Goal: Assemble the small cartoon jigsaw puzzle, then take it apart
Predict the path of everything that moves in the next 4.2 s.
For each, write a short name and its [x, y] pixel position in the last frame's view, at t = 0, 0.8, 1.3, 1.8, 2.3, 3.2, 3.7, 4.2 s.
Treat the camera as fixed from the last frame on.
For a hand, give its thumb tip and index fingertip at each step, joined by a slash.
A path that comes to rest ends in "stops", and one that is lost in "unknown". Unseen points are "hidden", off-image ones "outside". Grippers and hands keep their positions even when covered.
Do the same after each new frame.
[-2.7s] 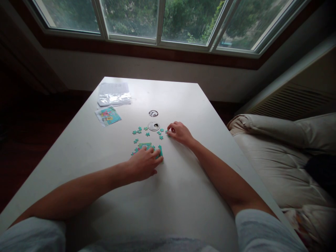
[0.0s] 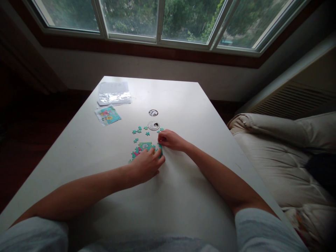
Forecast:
partly assembled cartoon jigsaw puzzle: [144, 152] [152, 158] [147, 157] stops
left hand: [158, 171]/[161, 160] [158, 162]/[160, 155] [136, 141]/[134, 139] [136, 140]/[136, 142] [136, 140]/[140, 138] [143, 132]/[143, 131] [146, 133]/[145, 134] [151, 144]/[150, 141]
right hand: [161, 143]/[160, 143] [164, 136]/[162, 137] [165, 136]/[163, 137] [164, 137]/[162, 137] [165, 137]/[162, 137] [167, 130]/[165, 127] [165, 132]/[162, 130] [164, 134]/[163, 132]

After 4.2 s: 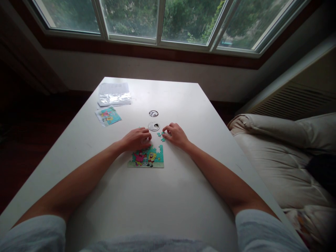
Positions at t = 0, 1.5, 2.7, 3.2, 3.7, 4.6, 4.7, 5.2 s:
teal jigsaw piece: [163, 134] [155, 145] hidden hidden hidden hidden hidden hidden
left hand: [151, 144]/[150, 142] [151, 149]/[149, 144] [148, 143]/[148, 142] [148, 143]/[148, 142] [149, 144]/[148, 142] [149, 142]/[147, 142] [149, 138]/[146, 140] [148, 136]/[147, 137]
right hand: [164, 135]/[163, 132] [157, 144]/[157, 144] [177, 131]/[175, 131] [173, 135]/[171, 135] [171, 133]/[170, 133] [171, 133]/[169, 131] [170, 132]/[168, 131] [161, 137]/[158, 134]

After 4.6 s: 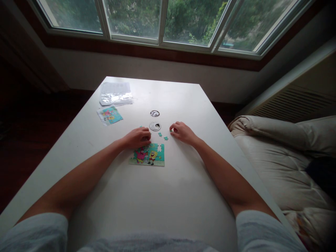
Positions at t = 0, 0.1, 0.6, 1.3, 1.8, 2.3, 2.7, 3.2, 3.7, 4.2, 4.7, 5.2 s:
teal jigsaw piece: [160, 135] [160, 135] [160, 135] [159, 142] [158, 143] [158, 143] [158, 142] hidden hidden hidden hidden hidden
left hand: [150, 142]/[148, 142] [150, 138]/[147, 140] [149, 136]/[148, 137] [153, 146]/[153, 142] [153, 146]/[152, 142] [153, 145]/[153, 142] [153, 145]/[153, 142] [152, 145]/[157, 143] [152, 146]/[157, 145] [152, 147]/[160, 145] [152, 144]/[156, 142] [152, 140]/[154, 139]
right hand: [172, 133]/[170, 131] [171, 132]/[169, 131] [162, 137]/[159, 134] [159, 143]/[160, 142] [158, 142]/[158, 142] [158, 145]/[158, 142] [159, 143]/[158, 141] [161, 143]/[160, 141] [162, 139]/[160, 139] [173, 131]/[171, 131] [171, 136]/[170, 135] [165, 137]/[161, 136]

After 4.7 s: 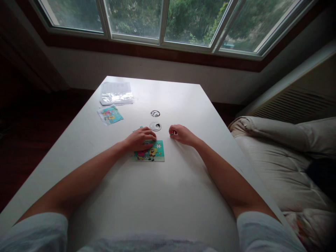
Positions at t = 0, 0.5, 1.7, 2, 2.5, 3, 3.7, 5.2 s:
teal jigsaw piece: hidden hidden hidden [135, 132] [134, 132] [134, 131] [136, 130] [152, 137]
left hand: [153, 144]/[157, 142] [152, 140]/[154, 139] [141, 127]/[144, 127] [135, 128]/[137, 129] [136, 139]/[132, 137] [134, 133]/[135, 131] [136, 133]/[136, 132] [154, 138]/[152, 138]
right hand: [172, 137]/[170, 135] [165, 137]/[162, 136] [168, 134]/[164, 135] [167, 135]/[164, 135] [166, 135]/[164, 135] [166, 135]/[164, 135] [166, 135]/[163, 135] [162, 141]/[160, 141]

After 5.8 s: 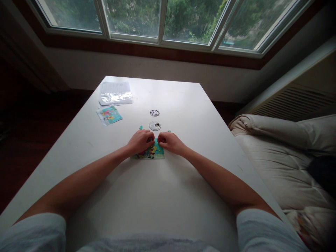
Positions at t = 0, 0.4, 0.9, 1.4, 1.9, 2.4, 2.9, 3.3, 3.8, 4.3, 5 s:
left hand: [153, 142]/[153, 142] [154, 142]/[157, 143] [153, 144]/[157, 145] [139, 135]/[143, 124] [143, 131]/[146, 124] [137, 131]/[138, 130] [138, 130]/[141, 130] [142, 130]/[145, 129] [141, 130]/[146, 131] [143, 131]/[146, 129] [142, 133]/[146, 130]

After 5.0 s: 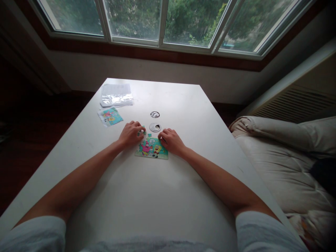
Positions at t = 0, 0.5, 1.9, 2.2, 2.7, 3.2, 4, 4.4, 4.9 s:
left hand: [143, 134]/[146, 132] [143, 134]/[144, 132] [146, 133]/[149, 132] [144, 136]/[147, 136] [144, 136]/[147, 136] [144, 137]/[147, 137] [143, 140]/[152, 137] [144, 137]/[147, 136] [134, 130]/[137, 129]

